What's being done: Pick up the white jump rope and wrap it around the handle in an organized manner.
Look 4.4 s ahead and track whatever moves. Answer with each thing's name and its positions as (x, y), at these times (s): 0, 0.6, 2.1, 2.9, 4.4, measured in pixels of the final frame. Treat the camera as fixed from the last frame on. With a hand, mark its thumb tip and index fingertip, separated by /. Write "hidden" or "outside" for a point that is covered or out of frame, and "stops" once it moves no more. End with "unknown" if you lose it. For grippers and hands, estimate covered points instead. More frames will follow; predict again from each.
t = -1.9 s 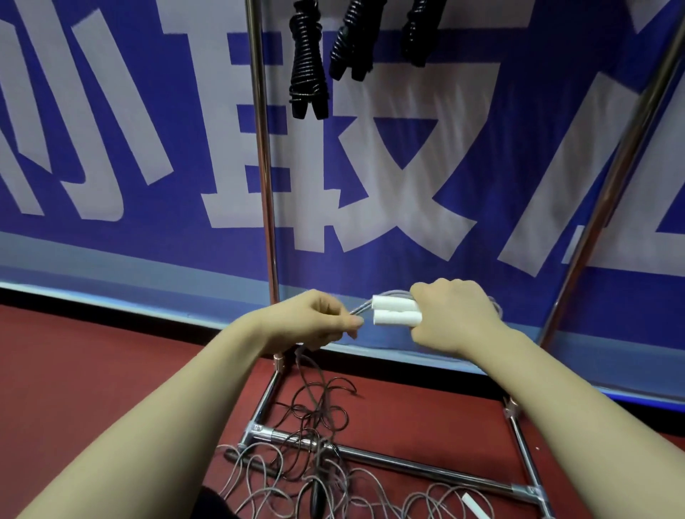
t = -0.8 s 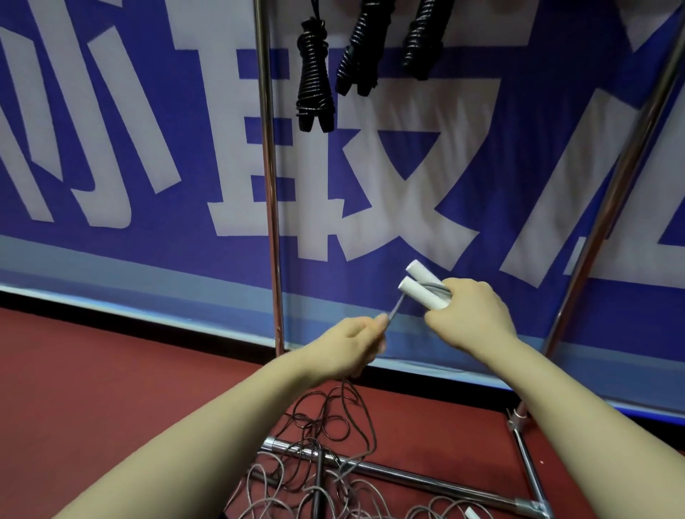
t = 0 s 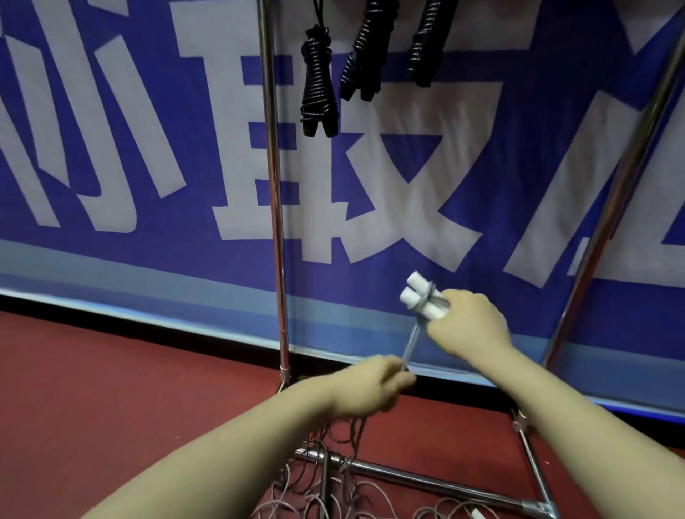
white-handled jump rope with gray cord: (432, 304) (405, 333) (410, 294) (395, 294) (386, 278)
left hand: (417, 373)/(406, 388) (382, 335)/(385, 344) (389, 286)/(386, 312) (375, 260)/(371, 298) (383, 254)/(379, 297)
right hand: (432, 322)/(439, 321) (404, 347)/(414, 351) (396, 312)/(404, 317) (382, 282)/(382, 306) (390, 329)/(399, 287)

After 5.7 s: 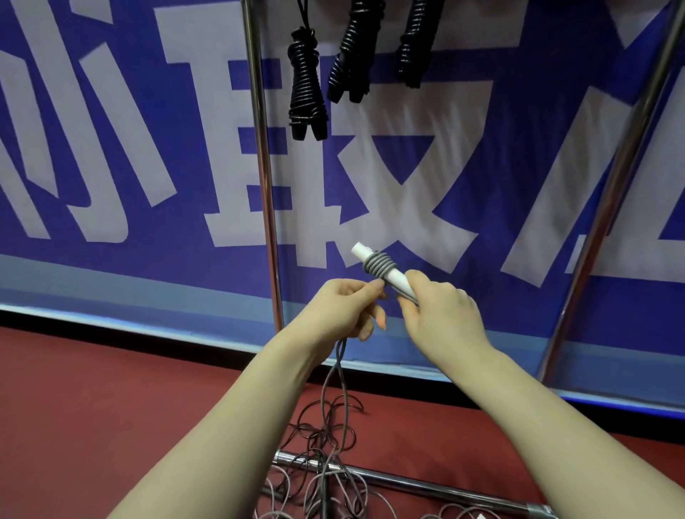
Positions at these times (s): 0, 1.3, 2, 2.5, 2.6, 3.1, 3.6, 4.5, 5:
white-handled jump rope with gray cord: (394, 278) (392, 275) (403, 411) (394, 268) (397, 258) (405, 253) (391, 266) (396, 270) (372, 263)
left hand: (380, 278)/(388, 301) (380, 302)/(373, 311) (395, 402)/(390, 379) (387, 283)/(385, 297) (392, 284)/(396, 288) (380, 271)/(378, 293) (382, 283)/(391, 289) (385, 285)/(384, 306) (373, 255)/(373, 281)
right hand: (403, 284)/(408, 276) (392, 287)/(405, 300) (422, 421)/(428, 414) (403, 288)/(395, 319) (402, 272)/(393, 304) (423, 259)/(415, 288) (393, 275)/(399, 298) (399, 282)/(411, 283) (367, 296)/(372, 265)

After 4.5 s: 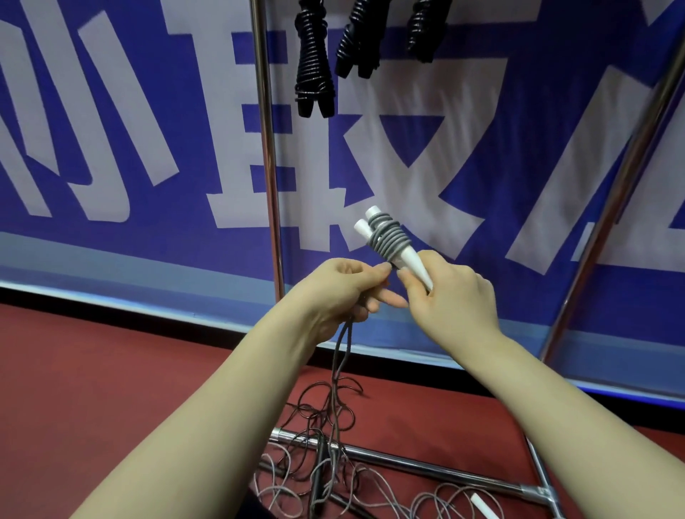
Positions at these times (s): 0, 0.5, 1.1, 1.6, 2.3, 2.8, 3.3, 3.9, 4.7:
white-handled jump rope with gray cord: (402, 251) (379, 243) (381, 247) (396, 248) (390, 345) (413, 349) (380, 265) (406, 253) (390, 251)
left hand: (391, 266)/(389, 287) (380, 235)/(379, 262) (373, 241)/(380, 278) (381, 276)/(379, 290) (386, 336)/(385, 327) (407, 331)/(399, 358) (373, 260)/(379, 267) (391, 255)/(377, 259) (379, 240)/(385, 256)
right hand: (405, 263)/(417, 265) (372, 276)/(377, 246) (383, 267)/(374, 288) (401, 268)/(418, 290) (406, 344)/(406, 346) (439, 331)/(437, 331) (370, 310)/(385, 240) (398, 308)/(390, 254) (380, 283)/(393, 242)

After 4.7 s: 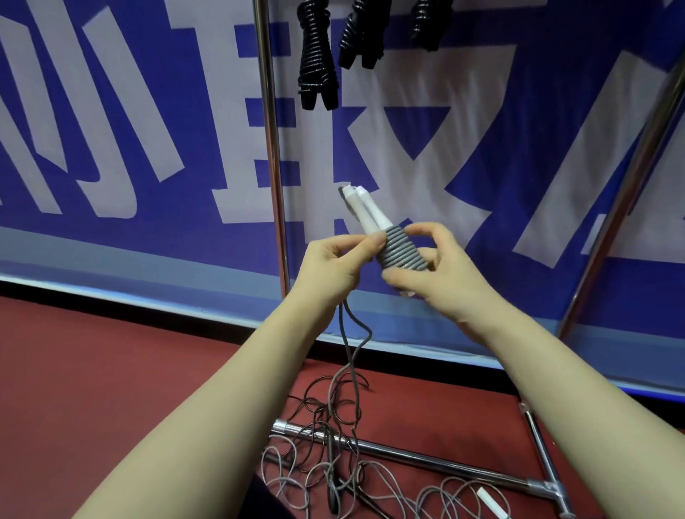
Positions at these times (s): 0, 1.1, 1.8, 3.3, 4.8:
white-handled jump rope with gray cord: (394, 244) (410, 254) (398, 247) (406, 249) (387, 250)
left hand: (383, 233)/(389, 250) (390, 250)/(396, 268) (396, 228)/(390, 253) (387, 229)/(407, 247) (378, 229)/(366, 263)
right hand: (384, 277)/(397, 235) (419, 283)/(393, 248) (383, 271)/(397, 205) (421, 275)/(381, 244) (394, 299)/(358, 277)

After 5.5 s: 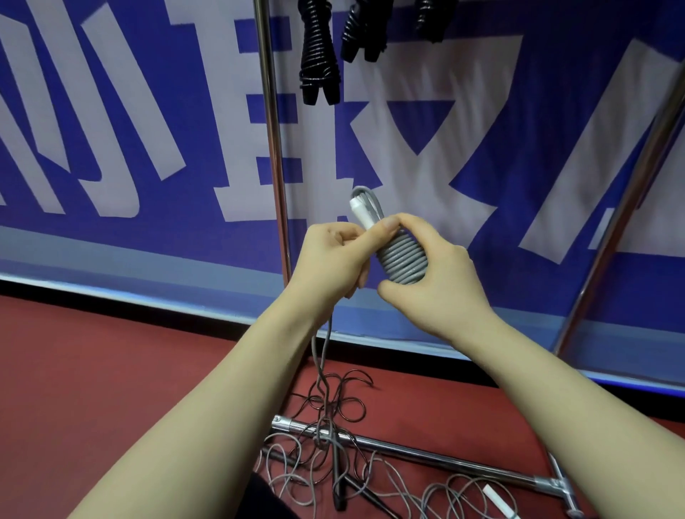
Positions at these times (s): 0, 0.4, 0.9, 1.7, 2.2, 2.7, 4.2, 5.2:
white-handled jump rope with gray cord: (397, 251) (406, 246) (402, 245) (387, 253) (415, 242) (409, 249) (402, 249) (409, 251)
left hand: (394, 218)/(370, 263) (383, 225)/(376, 265) (388, 213)/(395, 232) (377, 217)/(358, 250) (387, 234)/(400, 238) (392, 227)/(397, 230) (386, 222)/(388, 249) (377, 225)/(398, 237)
right hand: (383, 282)/(381, 227) (387, 282)/(391, 227) (408, 292)/(374, 249) (367, 279)/(384, 212) (398, 285)/(402, 223) (416, 309)/(378, 245) (390, 270)/(386, 205) (433, 283)/(385, 270)

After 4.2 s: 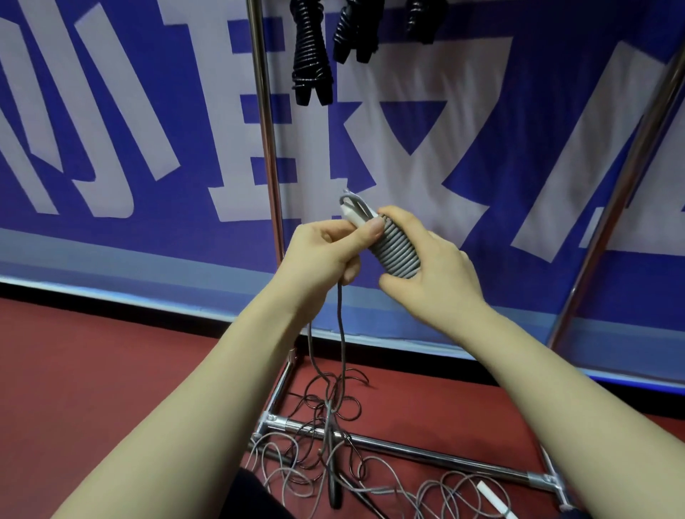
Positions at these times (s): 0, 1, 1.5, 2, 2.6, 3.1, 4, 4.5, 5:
white-handled jump rope with gray cord: (393, 248) (398, 249) (382, 246) (405, 239) (397, 248) (388, 248) (408, 259) (394, 249) (413, 237)
left hand: (377, 222)/(379, 248) (367, 224)/(387, 236) (363, 213)/(359, 234) (367, 226)/(378, 243) (368, 211)/(377, 237) (382, 209)/(375, 232) (379, 222)/(392, 240) (381, 208)/(378, 242) (384, 208)/(381, 249)
right hand: (382, 269)/(377, 204) (421, 280)/(375, 268) (363, 276)/(377, 204) (398, 284)/(383, 210) (412, 297)/(352, 251) (359, 273)/(381, 193) (415, 305)/(350, 239) (376, 259)/(387, 191) (396, 256)/(391, 195)

